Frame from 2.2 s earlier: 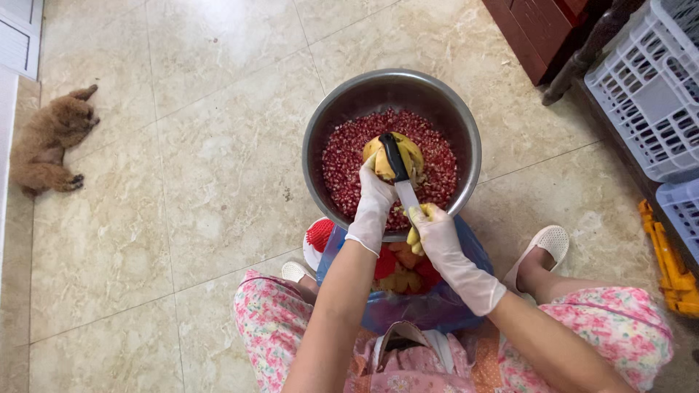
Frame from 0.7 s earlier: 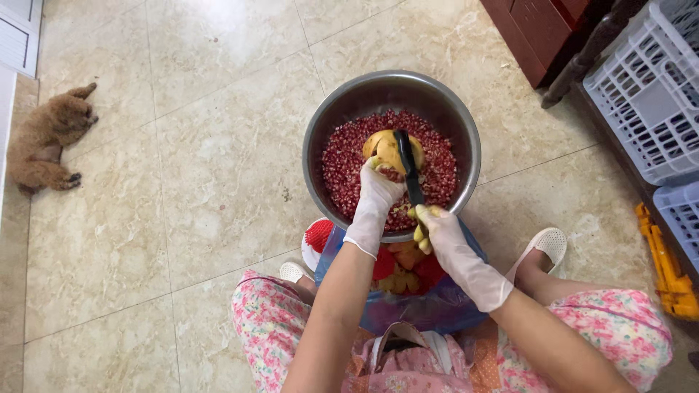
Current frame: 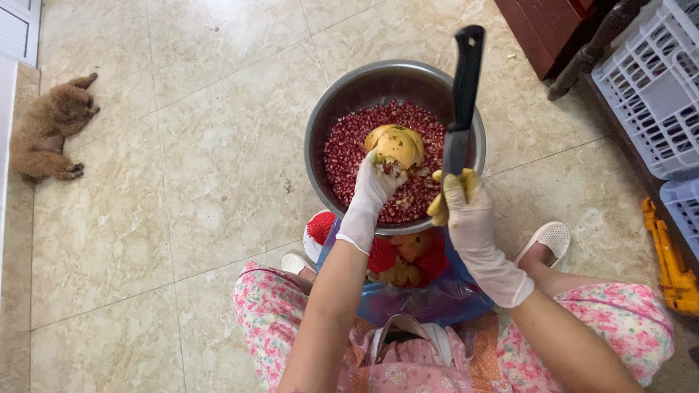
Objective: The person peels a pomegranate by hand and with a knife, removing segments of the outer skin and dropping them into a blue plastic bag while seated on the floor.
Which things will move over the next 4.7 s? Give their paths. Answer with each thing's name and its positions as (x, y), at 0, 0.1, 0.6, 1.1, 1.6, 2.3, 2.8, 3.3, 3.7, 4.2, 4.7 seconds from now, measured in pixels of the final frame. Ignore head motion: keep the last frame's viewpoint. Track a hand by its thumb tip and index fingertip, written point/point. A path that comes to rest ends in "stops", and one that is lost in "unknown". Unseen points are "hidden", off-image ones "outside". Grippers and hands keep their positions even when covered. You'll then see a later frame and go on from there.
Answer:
black-handled knife: (461, 120) (406, 171) (438, 124) (435, 164) (482, 104) (418, 155) (440, 143) (423, 153) (482, 180) (465, 186) (460, 188)
yellow pomegranate rind: (394, 148) (396, 149) (395, 149) (401, 150) (409, 141) (393, 147) (376, 145) (366, 154) (371, 147) (372, 149) (378, 149)
left hand: (375, 148)/(391, 144) (383, 150)/(393, 142) (379, 143)/(393, 145) (380, 164)/(377, 144) (393, 137)/(388, 101) (389, 157)/(367, 113) (368, 166)/(373, 152) (373, 163)/(374, 150) (372, 155)/(369, 147) (379, 156)/(374, 148) (383, 158)/(379, 149)
right hand: (449, 180)/(439, 181) (413, 202)/(406, 211) (448, 179)/(436, 183) (448, 183)/(439, 192) (466, 164)/(456, 164) (425, 189)/(415, 197) (453, 168)/(445, 177) (436, 181)/(433, 189) (421, 187)/(419, 181) stops

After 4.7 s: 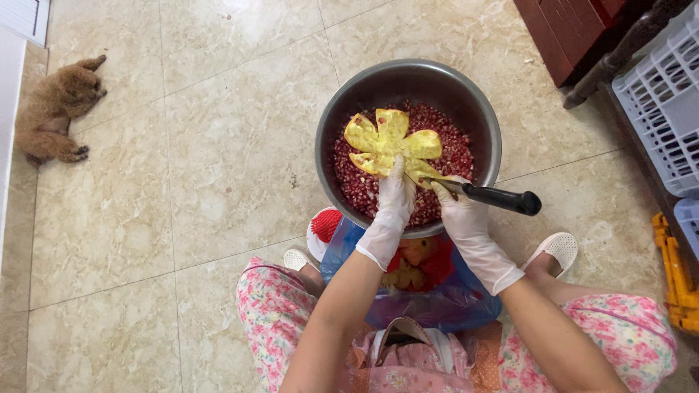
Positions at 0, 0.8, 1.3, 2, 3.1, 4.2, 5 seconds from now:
black-handled knife: (475, 192) (512, 179) (501, 167) (491, 192) (486, 189) (480, 178) (466, 177)
yellow pomegranate rind: (392, 147) (400, 186) (391, 194) (400, 205) (407, 218) (420, 241) (413, 249)
left hand: (397, 157)/(392, 147) (401, 185)/(392, 170) (390, 196)/(397, 192) (398, 205)/(400, 194) (405, 218)/(409, 212) (420, 246)/(430, 231) (422, 237)/(415, 202)
right hand: (433, 184)/(436, 181) (441, 176)/(439, 165) (446, 176)/(437, 173) (440, 185)/(439, 174) (442, 188)/(437, 176) (422, 201)/(416, 191) (436, 192)/(425, 191)

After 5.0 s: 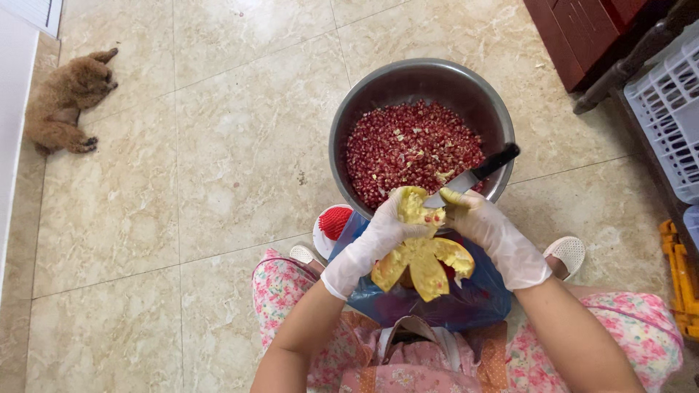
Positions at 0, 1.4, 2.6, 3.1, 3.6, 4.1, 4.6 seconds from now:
black-handled knife: (475, 175) (476, 173) (489, 225) (512, 212) stops
yellow pomegranate rind: (422, 243) (414, 242) (387, 279) (391, 288) stops
left hand: (431, 232)/(425, 197) (410, 198)/(410, 195) (379, 285)/(373, 278) (399, 225)/(395, 211) (385, 177)/(382, 173) (408, 195)/(403, 188) (405, 144)/(407, 142)
right hand: (445, 189)/(434, 187) (431, 192)/(428, 180) (483, 191)/(474, 169) (501, 182)/(503, 154) (507, 187)/(500, 158) stops

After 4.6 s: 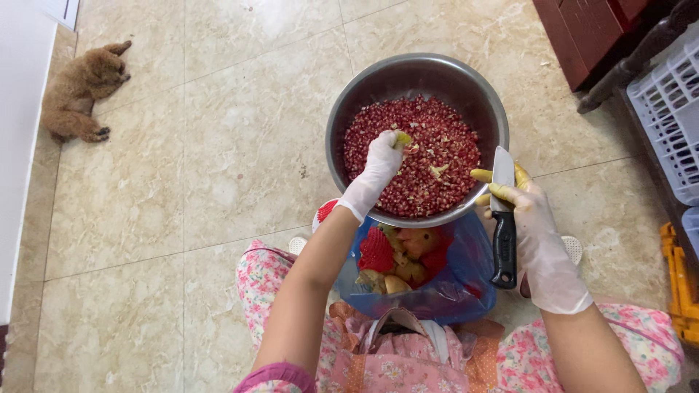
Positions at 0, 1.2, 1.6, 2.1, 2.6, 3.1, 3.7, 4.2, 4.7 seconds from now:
black-handled knife: (503, 216) (490, 216) (454, 239) (476, 227) (476, 225) (447, 222) (447, 214) (449, 217) (453, 213)
left hand: (404, 141)/(406, 139) (407, 163)/(412, 159) (406, 173)/(410, 169) (410, 268)/(411, 241) (397, 182)/(391, 172) (417, 190)/(418, 183) (417, 187)/(420, 189) stops
right hand: (496, 185)/(493, 159) (481, 183)/(475, 163) (433, 200)/(427, 183) (463, 183)/(455, 184) (466, 190)/(456, 175) (423, 192)/(422, 185) (430, 183)/(427, 184) (424, 188)/(422, 184) (428, 193)/(431, 186)

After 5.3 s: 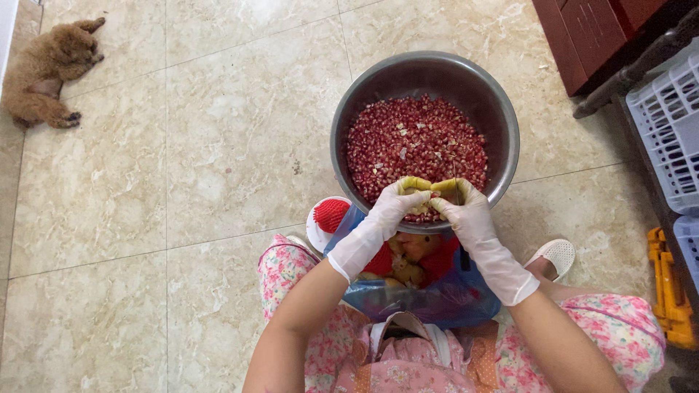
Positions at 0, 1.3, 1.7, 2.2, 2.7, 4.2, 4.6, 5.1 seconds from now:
black-handled knife: (461, 218) (450, 203) (462, 227) (465, 228) (460, 233) (466, 234) (472, 224) (518, 200)
left hand: (425, 193)/(427, 187) (428, 196)/(430, 196) (427, 201)/(429, 199) (428, 201)/(428, 199) (430, 206)/(430, 202) (425, 196)/(428, 201) (422, 201)/(424, 203) (408, 266)/(403, 256)
right hand: (433, 199)/(436, 190) (432, 199)/(434, 189) (439, 193)/(434, 200) (444, 186)/(438, 203) (438, 196)/(431, 218) (434, 204)/(434, 199) (458, 186)/(454, 180) (561, 161)/(525, 153)

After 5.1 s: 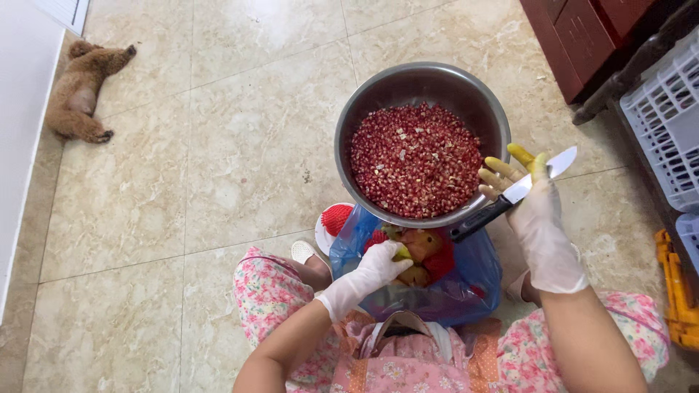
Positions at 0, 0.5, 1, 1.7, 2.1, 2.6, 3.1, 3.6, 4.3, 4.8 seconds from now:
black-handled knife: (509, 198) (518, 217) (514, 220) (515, 212) (518, 207) (516, 212) stops
left hand: (408, 265)/(404, 256) (407, 166)/(407, 155) (401, 138)/(407, 135) (396, 136)/(404, 132) (418, 127)/(420, 124) (399, 137)/(400, 137) (389, 172)/(386, 169) (377, 177)/(379, 175) (405, 214)/(410, 214) (419, 261)/(426, 248)
right hand: (546, 160)/(515, 154) (518, 171)/(493, 176) (514, 173)/(484, 180) (513, 169)/(480, 180) (514, 165)/(481, 177) (512, 169)/(481, 180) (506, 173)/(479, 185) (507, 173)/(479, 184) (502, 173)/(475, 185) (509, 175)/(481, 185)

